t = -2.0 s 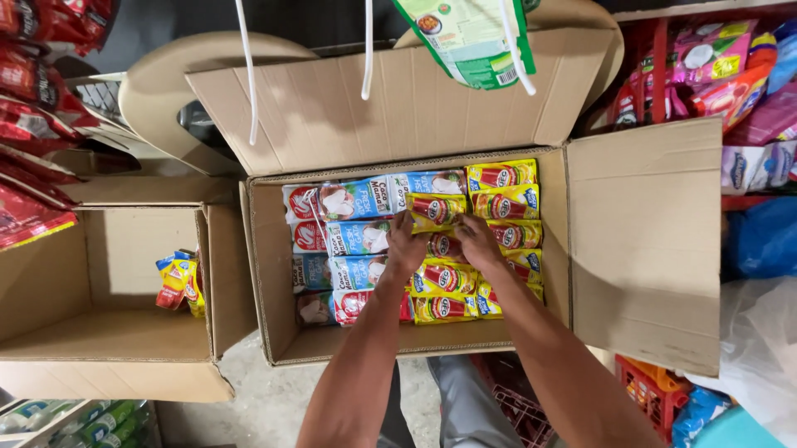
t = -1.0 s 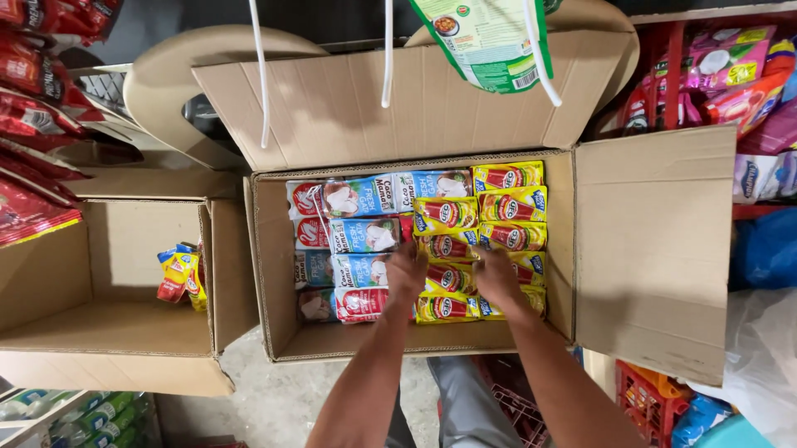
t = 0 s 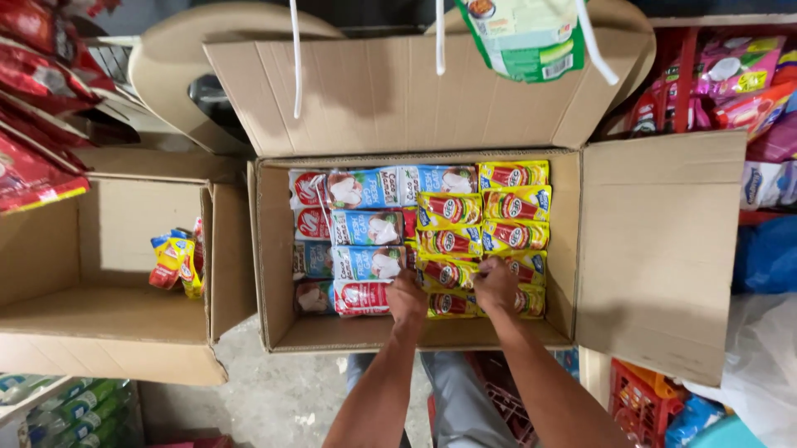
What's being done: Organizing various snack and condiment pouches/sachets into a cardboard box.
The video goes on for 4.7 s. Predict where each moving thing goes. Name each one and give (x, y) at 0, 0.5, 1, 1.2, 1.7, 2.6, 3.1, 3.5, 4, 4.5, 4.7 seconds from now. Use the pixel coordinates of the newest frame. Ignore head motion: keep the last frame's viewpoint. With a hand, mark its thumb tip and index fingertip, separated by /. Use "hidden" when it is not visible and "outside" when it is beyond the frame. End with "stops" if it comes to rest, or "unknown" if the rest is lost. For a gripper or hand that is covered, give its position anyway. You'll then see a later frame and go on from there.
white wire hook: (326, 212) (326, 212) (328, 192) (298, 194) (278, 163) outside outside outside stops
left hand: (413, 281)/(414, 275) (417, 271)/(406, 273) (331, 210)/(330, 218) (306, 215)/(308, 207) (75, 396)/(77, 370) unknown
right hand: (473, 273)/(481, 267) (474, 264)/(483, 262) (401, 255)/(404, 251) (354, 241)/(360, 219) (186, 314)/(183, 304) outside outside (240, 78)/(252, 70) (298, 186)/(292, 193) (140, 392)/(117, 344) outside/(48, 393)

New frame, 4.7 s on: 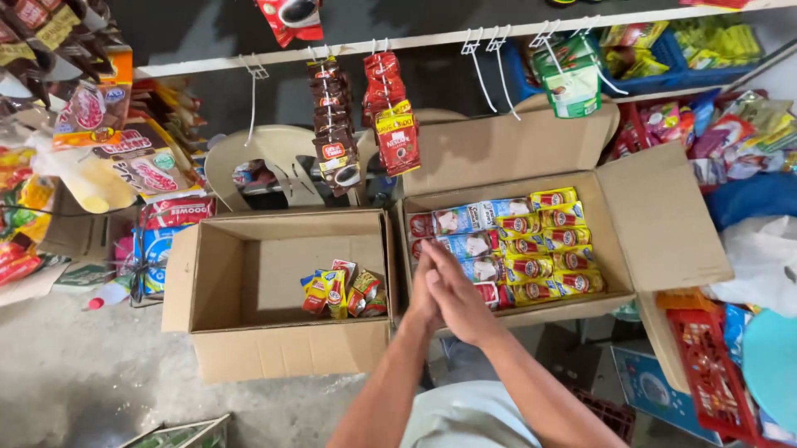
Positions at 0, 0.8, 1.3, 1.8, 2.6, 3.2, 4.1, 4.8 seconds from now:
green pineapple tidbits pouch: (574, 90) (574, 90) (596, 60) (586, 109) (515, 214) (428, 261) (413, 232) (414, 228)
left hand: (426, 251)/(448, 253) (581, 196)/(580, 168) (574, 83)/(544, 64) (592, 94)/(587, 90) (517, 212)/(515, 207) (415, 255)/(416, 251) (430, 249)/(415, 228) (523, 151)/(513, 136)
right hand: (430, 274)/(426, 246) (610, 167)/(569, 170) (647, 54)/(650, 35) (627, 76)/(626, 73) (545, 188)/(530, 202) (438, 257)/(439, 250) (433, 251)/(423, 227) (558, 133)/(552, 134)

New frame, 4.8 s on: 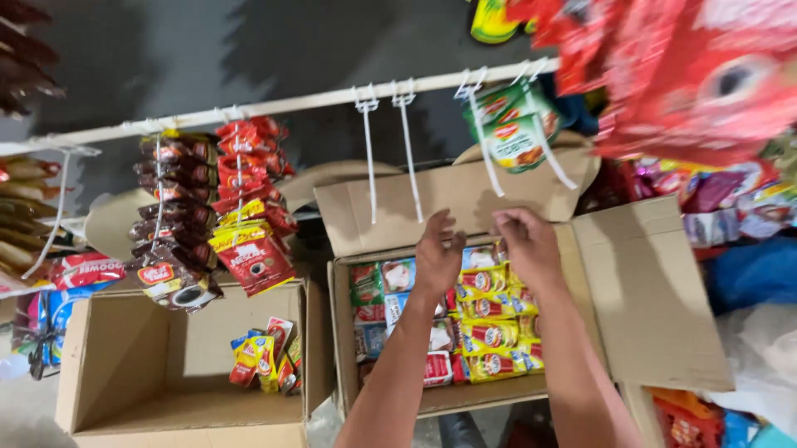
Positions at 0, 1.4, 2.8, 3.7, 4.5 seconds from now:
green pineapple tidbits pouch: (516, 139) (517, 265) (371, 322) (361, 317) (361, 317)
left hand: (460, 235)/(449, 212) (501, 271)/(497, 269) (369, 355)/(366, 339) (381, 323)/(376, 295) (498, 186)/(472, 157)
right hand: (500, 220)/(495, 218) (547, 258)/(546, 261) (372, 336)/(375, 327) (376, 303)/(372, 290) (556, 149)/(552, 133)

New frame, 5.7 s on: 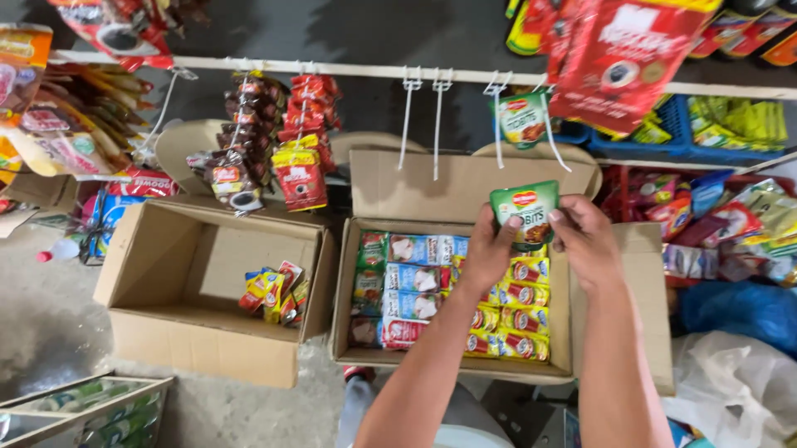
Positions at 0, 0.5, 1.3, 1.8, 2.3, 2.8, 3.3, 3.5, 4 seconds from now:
green pineapple tidbits pouch: (526, 214) (398, 300) (353, 306) (353, 270) (362, 265) (357, 251) stops
green pineapple tidbits pouch: (523, 119) (523, 119) (523, 119) (523, 119) (523, 119) (523, 119) (523, 119) (523, 119) (513, 156)
left hand: (518, 218)/(517, 209) (393, 324)/(383, 296) (336, 315)/(339, 310) (353, 311)/(353, 304) (357, 295)/(357, 280) (387, 266)/(400, 258) (469, 168)/(463, 158) (484, 157)/(478, 142) (522, 149)/(509, 135)
right hand: (550, 215)/(550, 211) (405, 314)/(407, 307) (353, 319)/(361, 310) (360, 287)/(370, 275) (368, 298)/(367, 275) (391, 273)/(390, 256) (524, 170)/(532, 155) (537, 134)/(545, 120) (532, 127)/(528, 126)

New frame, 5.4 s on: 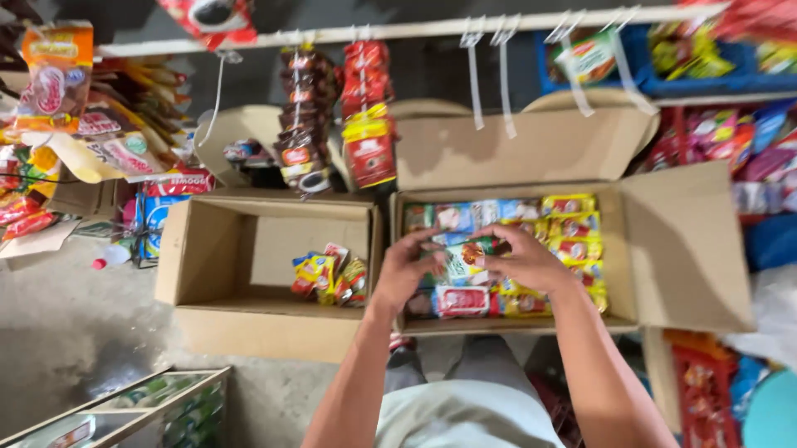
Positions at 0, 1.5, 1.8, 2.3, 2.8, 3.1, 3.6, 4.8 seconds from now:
green pineapple tidbits pouch: (462, 259) (421, 273) (413, 258) stops
green pineapple tidbits pouch: (588, 57) (588, 57) (588, 57) (588, 57) (588, 57) (588, 57) hidden (617, 120)
left hand: (440, 254)/(439, 235) (433, 277)/(425, 266) (494, 260)/(490, 234) (524, 212)/(522, 210) (679, 256)/(679, 202) (572, 193)/(563, 167) (568, 127)/(546, 118) (612, 114)/(613, 119)
right hand: (477, 262)/(473, 239) (438, 275)/(438, 277) (504, 236)/(475, 234) (577, 225)/(568, 223) (664, 175)/(582, 179) (655, 173)/(590, 176) (681, 71)/(666, 61) (656, 106)/(651, 102)

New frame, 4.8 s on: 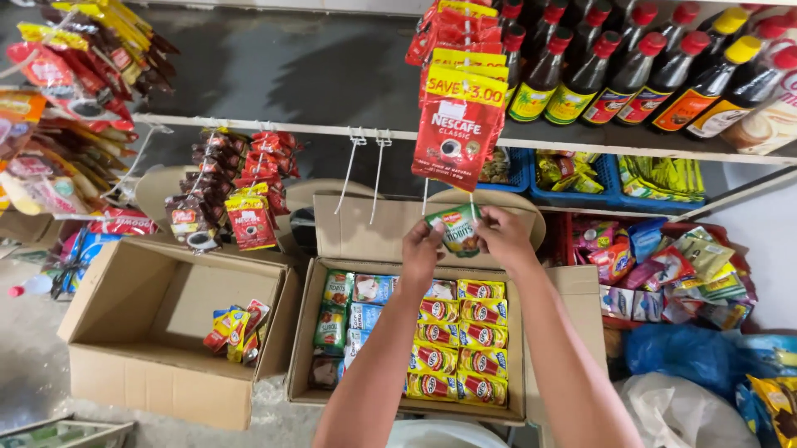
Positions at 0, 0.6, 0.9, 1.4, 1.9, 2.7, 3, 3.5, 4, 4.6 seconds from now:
green pineapple tidbits pouch: (456, 229) (435, 285) (368, 311) (244, 337) (221, 375) (290, 406) (279, 371) (337, 360) (322, 377) (316, 371)
left hand: (440, 224)/(443, 228) (415, 275)/(413, 283) (337, 300)/(344, 306) (196, 337)/(210, 331) (177, 369)/(194, 350) (272, 414)/(275, 406) (249, 376)/(257, 354) (258, 355)/(268, 350) (301, 386)/(303, 384) (310, 383)/(313, 373)
right hand: (472, 223)/(473, 219) (452, 283)/(453, 284) (363, 340)/(362, 328) (245, 363)/(254, 352) (225, 374)/(241, 356) (287, 394)/(303, 377) (275, 385)/(294, 363) (327, 378)/(341, 366) (320, 385)/(324, 382) (319, 390)/(323, 387)

